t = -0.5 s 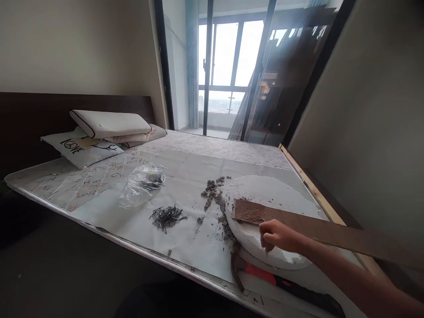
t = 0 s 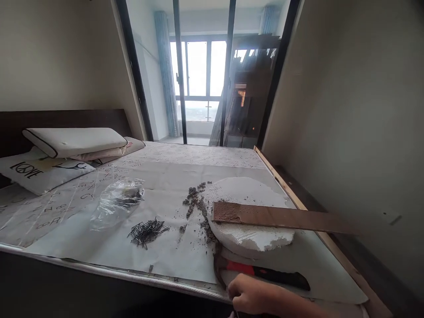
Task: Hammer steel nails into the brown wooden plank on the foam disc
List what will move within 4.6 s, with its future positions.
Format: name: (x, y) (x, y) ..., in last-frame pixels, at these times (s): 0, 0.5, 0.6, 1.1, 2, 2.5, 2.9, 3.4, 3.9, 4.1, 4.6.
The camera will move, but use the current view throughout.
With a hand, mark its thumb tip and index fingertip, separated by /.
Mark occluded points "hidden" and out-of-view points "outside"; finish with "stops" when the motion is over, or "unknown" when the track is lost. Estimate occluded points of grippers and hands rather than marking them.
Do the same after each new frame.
red and black claw hammer: (254, 270) (254, 270) (254, 270) (255, 263) (286, 249) (293, 240) (286, 231) (274, 219) (273, 223) (271, 228) (271, 228)
small bunch of steel nails: (235, 312) hidden hidden hidden hidden (191, 236) stops
steel nail: hidden hidden hidden hidden (232, 204) (242, 203) (243, 204) (242, 208) (242, 209) (240, 209) (237, 205)
right hand: (239, 306)/(233, 311) (246, 297)/(245, 293) (263, 280)/(260, 277) (288, 278)/(277, 264) (304, 299)/(310, 302) (307, 279)/(311, 283) (300, 266)/(307, 268) (285, 250)/(292, 250) (285, 252)/(292, 252) (285, 257)/(289, 254) (280, 259)/(289, 261)

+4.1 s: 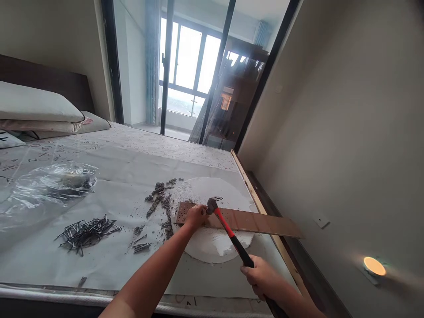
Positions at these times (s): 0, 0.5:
left hand: (206, 214)/(207, 210) (200, 207)/(202, 207)

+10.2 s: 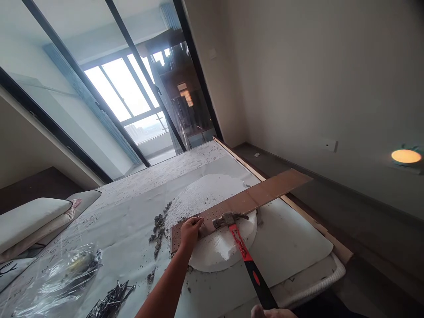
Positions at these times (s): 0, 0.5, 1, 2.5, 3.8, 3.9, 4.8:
red and black claw hammer: hidden hidden hidden (220, 247) (227, 271) (228, 267) (231, 264)
left hand: (204, 218)/(203, 224) (204, 219)/(204, 227) (203, 223)/(204, 228) (199, 233)/(200, 228) (151, 309)/(159, 305) (155, 306)/(160, 311) (149, 306)/(155, 303)

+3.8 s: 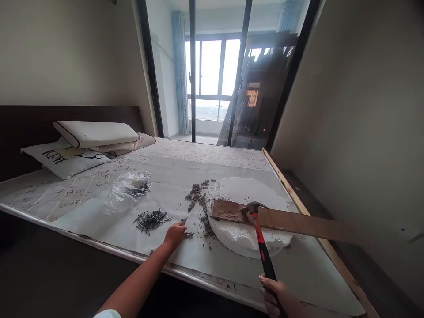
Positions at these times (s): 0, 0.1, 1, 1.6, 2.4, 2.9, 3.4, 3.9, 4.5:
red and black claw hammer: (262, 243) (262, 242) (263, 242) (273, 233) (289, 234) (283, 226) (274, 226) (266, 226) (273, 218)
steel nail: hidden hidden (188, 223) (230, 205) (245, 203) stops
left hand: (183, 230)/(186, 232) (185, 231)/(186, 235) (183, 227)/(187, 229) (234, 205)/(230, 210) (247, 202)/(246, 206) (247, 204)/(247, 208) (247, 206)/(247, 210) stops
right hand: (257, 278)/(269, 294) (258, 278)/(264, 289) (261, 276)/(266, 285) (274, 263)/(274, 270) (298, 270)/(295, 278) (292, 261)/(296, 273) unknown

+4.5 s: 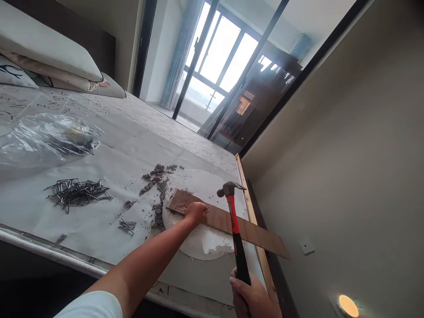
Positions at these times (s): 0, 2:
red and black claw hammer: (236, 232) (230, 267)
left hand: (207, 212)/(206, 216) (118, 228)/(118, 235)
right hand: (229, 278)/(231, 285) outside

